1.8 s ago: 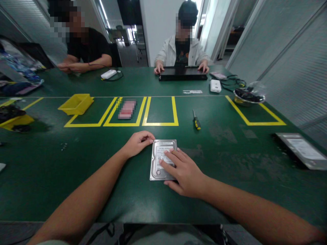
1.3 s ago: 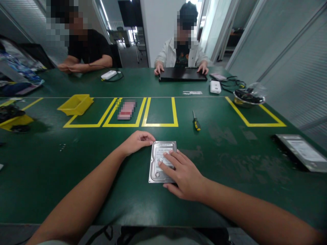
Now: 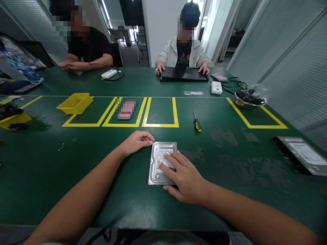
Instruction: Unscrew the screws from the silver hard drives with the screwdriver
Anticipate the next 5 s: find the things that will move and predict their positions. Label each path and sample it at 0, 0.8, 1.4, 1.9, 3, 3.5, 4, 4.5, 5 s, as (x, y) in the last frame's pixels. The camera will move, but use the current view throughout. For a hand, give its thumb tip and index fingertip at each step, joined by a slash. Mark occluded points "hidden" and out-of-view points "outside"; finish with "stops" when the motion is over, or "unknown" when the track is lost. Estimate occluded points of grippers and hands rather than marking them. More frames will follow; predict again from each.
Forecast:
black and yellow screwdriver: (197, 125) (197, 125) (197, 125) (197, 125) (195, 123) (194, 123) (177, 106) (167, 109) (156, 118)
left hand: (154, 143)/(154, 142) (155, 143)/(154, 143) (154, 142)/(155, 143) (154, 142)/(155, 143) (154, 156)/(158, 138) (154, 156)/(158, 138) (155, 155)/(158, 138) stops

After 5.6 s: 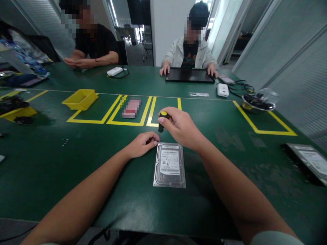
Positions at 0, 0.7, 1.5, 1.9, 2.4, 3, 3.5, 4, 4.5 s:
right hand: (159, 119)/(160, 120) (159, 119)/(158, 119) (156, 122)/(160, 122) (155, 123)/(160, 123) (154, 125)/(158, 123) (159, 127)/(157, 121) (158, 123)/(158, 118) stops

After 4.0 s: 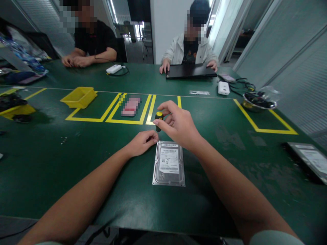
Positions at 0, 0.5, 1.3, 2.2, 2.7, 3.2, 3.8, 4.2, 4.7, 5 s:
left hand: (157, 141)/(156, 142) (157, 141)/(157, 141) (166, 158)/(160, 143) stops
right hand: (156, 122)/(158, 113) (157, 121)/(157, 118) (162, 119)/(159, 120) (166, 121)/(154, 119) (164, 119)/(153, 118) (158, 122)/(153, 119) (159, 122)/(152, 121) (162, 120)/(152, 119) (161, 120)/(151, 115) (156, 122)/(155, 115)

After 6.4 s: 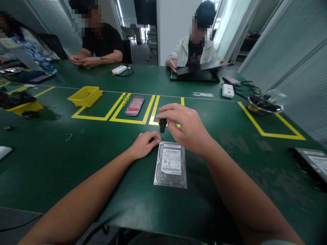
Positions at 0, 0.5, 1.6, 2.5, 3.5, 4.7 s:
right hand: (171, 120)/(156, 120) (170, 122)/(158, 122) (162, 123)/(158, 116) (168, 123)/(157, 121) (169, 122)/(156, 119) (163, 121)/(159, 117)

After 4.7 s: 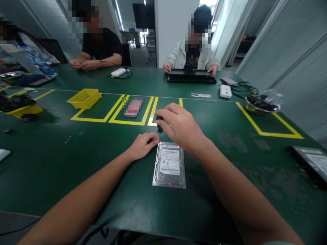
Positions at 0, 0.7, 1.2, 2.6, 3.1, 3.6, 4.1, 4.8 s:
black and yellow screwdriver: (160, 127) (163, 122) (191, 122) (203, 141) stops
left hand: (158, 141)/(157, 143) (157, 141)/(158, 143) (156, 141)/(157, 143) (168, 157)/(162, 144) (168, 157)/(161, 144) (167, 158)/(160, 144) (161, 149)/(158, 136) (63, 130)/(58, 135)
right hand: (160, 121)/(156, 117) (161, 123)/(156, 110) (187, 125)/(189, 120) (187, 153)/(188, 143) (177, 192)/(172, 168) stops

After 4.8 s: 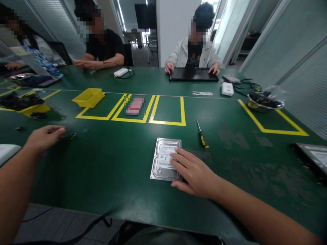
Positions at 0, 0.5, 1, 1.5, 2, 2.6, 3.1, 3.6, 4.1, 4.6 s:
small silver screw: hidden (72, 133) (85, 123) (102, 110) (172, 136) (180, 139) stops
left hand: (68, 127)/(64, 132) (75, 128)/(68, 135) unknown

